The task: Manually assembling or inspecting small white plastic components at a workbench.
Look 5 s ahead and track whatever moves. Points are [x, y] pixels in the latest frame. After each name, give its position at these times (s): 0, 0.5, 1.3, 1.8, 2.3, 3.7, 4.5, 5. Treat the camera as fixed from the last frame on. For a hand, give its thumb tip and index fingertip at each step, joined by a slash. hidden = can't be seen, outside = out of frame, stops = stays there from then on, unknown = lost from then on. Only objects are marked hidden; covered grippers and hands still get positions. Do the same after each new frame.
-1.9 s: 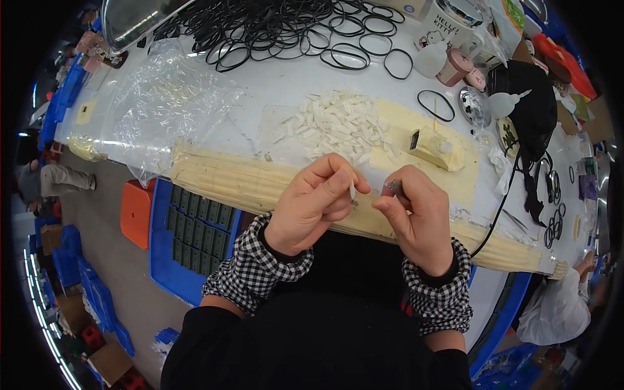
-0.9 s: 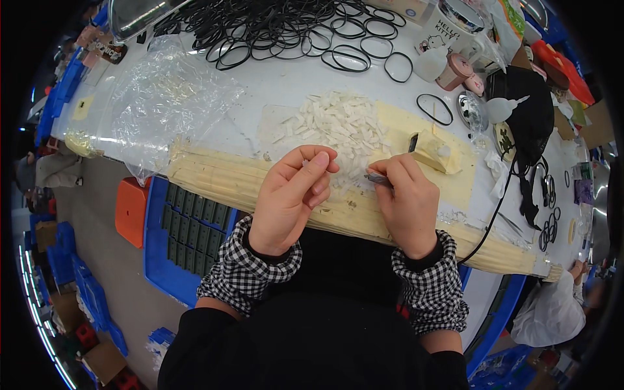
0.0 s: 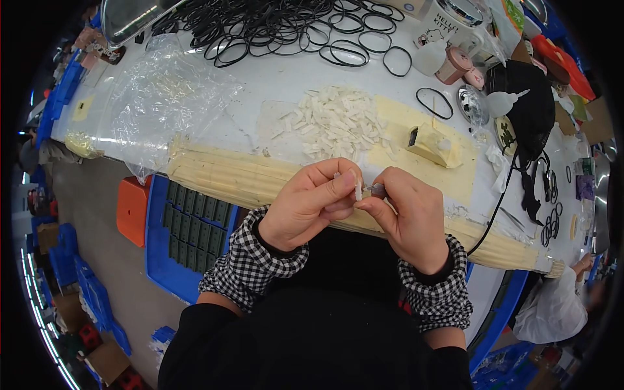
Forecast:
small metal trimming knife: [377, 190] [373, 193] [371, 198] [372, 198] [390, 185] [368, 188] [366, 192] [343, 197]
small white plastic piece: [358, 190] [357, 196] [353, 199] [354, 202] [345, 184] [351, 190] [348, 195] hidden
handful of white plastic pieces: hidden [336, 178] [331, 180] [333, 181] [319, 170] [321, 176] [319, 179] [294, 167]
left hand: [346, 171]/[357, 185] [348, 178]/[351, 193] [348, 182]/[350, 194] [350, 183]/[352, 195] [337, 168]/[334, 184] [342, 170]/[344, 188] [342, 174]/[339, 190] [294, 138]/[309, 137]
right hand: [354, 205]/[383, 195] [354, 205]/[379, 198] [352, 212]/[379, 202] [352, 212]/[380, 201] [366, 196]/[388, 191] [343, 203]/[374, 194] [345, 207]/[374, 198] [343, 203]/[350, 194]

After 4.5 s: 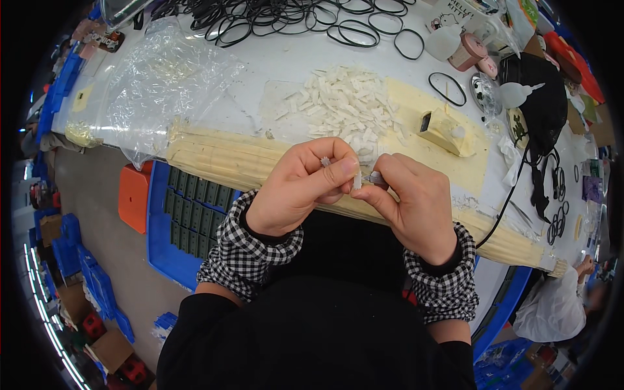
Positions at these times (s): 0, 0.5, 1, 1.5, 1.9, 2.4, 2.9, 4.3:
small metal trimming knife: [375, 178] [350, 182] [393, 180] [377, 177] [375, 178] [375, 179] [378, 178] [375, 159]
small white plastic piece: hidden [311, 134] [360, 165] [358, 179] [359, 179] [358, 179] [361, 179] hidden
handful of white plastic pieces: [326, 163] [298, 150] [326, 161] hidden hidden hidden hidden [313, 158]
left hand: [351, 158]/[347, 176] [299, 119]/[316, 118] [349, 155]/[359, 161] [353, 154]/[359, 176] [355, 157]/[359, 177] [354, 158]/[359, 178] [350, 157]/[362, 173] [316, 128]/[334, 127]
right hand: [352, 193]/[384, 184] [350, 189]/[358, 180] [366, 180]/[377, 167] [348, 191]/[382, 180] [350, 189]/[382, 183] [352, 191]/[380, 183] [349, 195]/[378, 180] [374, 166]/[379, 157]

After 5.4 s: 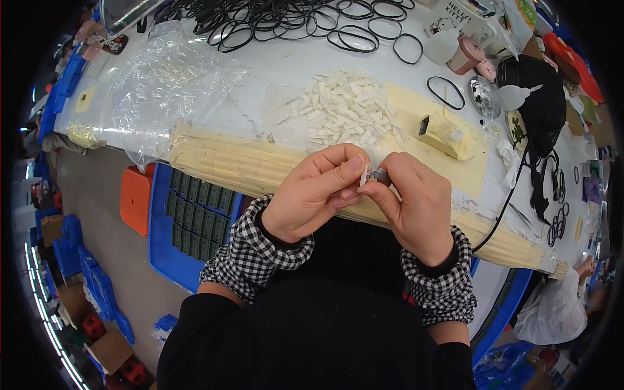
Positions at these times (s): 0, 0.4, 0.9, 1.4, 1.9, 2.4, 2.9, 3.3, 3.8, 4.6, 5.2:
small metal trimming knife: [380, 175] [378, 175] [379, 176] [379, 180] [414, 165] [380, 179] [380, 186] [429, 165] [382, 166] [405, 173] [383, 177]
small white plastic piece: [364, 175] [362, 176] [363, 178] [364, 179] [357, 164] [363, 179] [364, 184] [356, 168] hidden hidden hidden
handful of white plastic pieces: hidden hidden hidden hidden [326, 160] [332, 165] [338, 170] [329, 169] [318, 169] [334, 163] hidden
left hand: [355, 156]/[363, 171] [355, 158]/[362, 172] [356, 159]/[362, 174] [357, 159]/[362, 173] [348, 152]/[353, 165] [354, 159]/[364, 176] [358, 164]/[362, 179] [349, 151]/[359, 164] [322, 134]/[342, 137] [356, 153]/[365, 160] [356, 161]/[367, 170]
right hand: [357, 188]/[386, 179] [356, 188]/[384, 181] [355, 191]/[382, 181] [359, 191]/[385, 185] [390, 169]/[409, 171] [357, 193]/[385, 184] [358, 198]/[379, 192] [400, 163]/[412, 163] [383, 173]/[384, 161] [374, 186]/[391, 168] [358, 191]/[390, 183]

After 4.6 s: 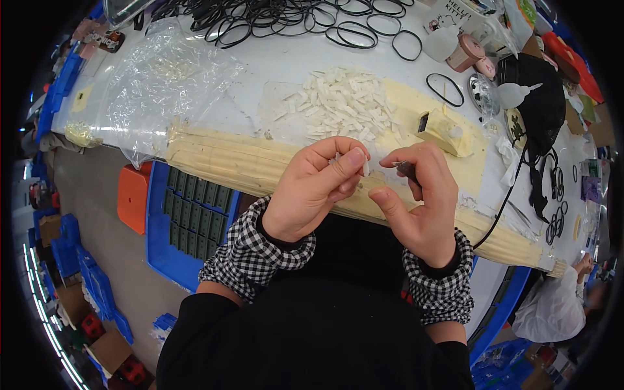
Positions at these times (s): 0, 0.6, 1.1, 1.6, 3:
small metal trimming knife: [405, 170] [382, 174] [381, 176] [380, 178] [377, 168]
left hand: [355, 150]/[364, 156] [355, 158]/[366, 167] [358, 158]/[367, 170] [358, 157]/[366, 172] outside
right hand: [374, 183]/[390, 164] [357, 188]/[389, 180] [357, 190]/[388, 182] [357, 191]/[386, 184] [388, 170]/[383, 159]

